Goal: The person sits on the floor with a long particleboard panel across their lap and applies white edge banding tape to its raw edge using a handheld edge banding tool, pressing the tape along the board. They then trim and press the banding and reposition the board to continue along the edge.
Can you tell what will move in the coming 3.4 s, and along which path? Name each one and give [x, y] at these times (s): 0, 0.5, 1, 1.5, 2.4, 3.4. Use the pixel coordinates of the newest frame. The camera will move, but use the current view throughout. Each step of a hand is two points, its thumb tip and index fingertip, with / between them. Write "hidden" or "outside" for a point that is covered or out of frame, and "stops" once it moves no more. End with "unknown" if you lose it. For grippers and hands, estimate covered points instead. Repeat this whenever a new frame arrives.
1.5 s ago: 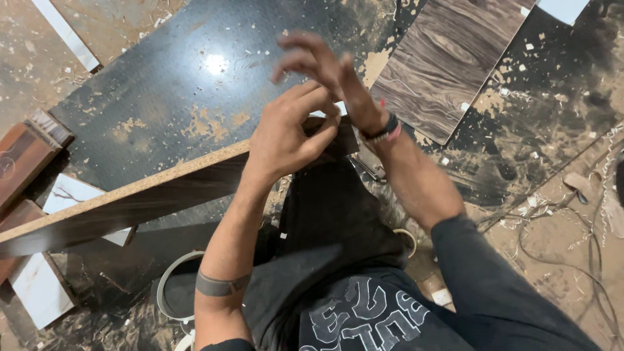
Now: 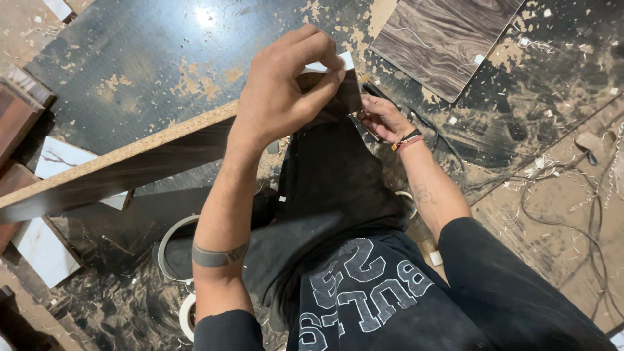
long dark woodgrain particleboard panel: [177, 154] [187, 151] [201, 147] [210, 147] [223, 143] [185, 143]
right hand: [364, 101]/[356, 100] [369, 103]/[367, 95] [366, 103]/[367, 96] [364, 100]/[360, 96] [363, 77]/[342, 80] [341, 19]/[314, 18]

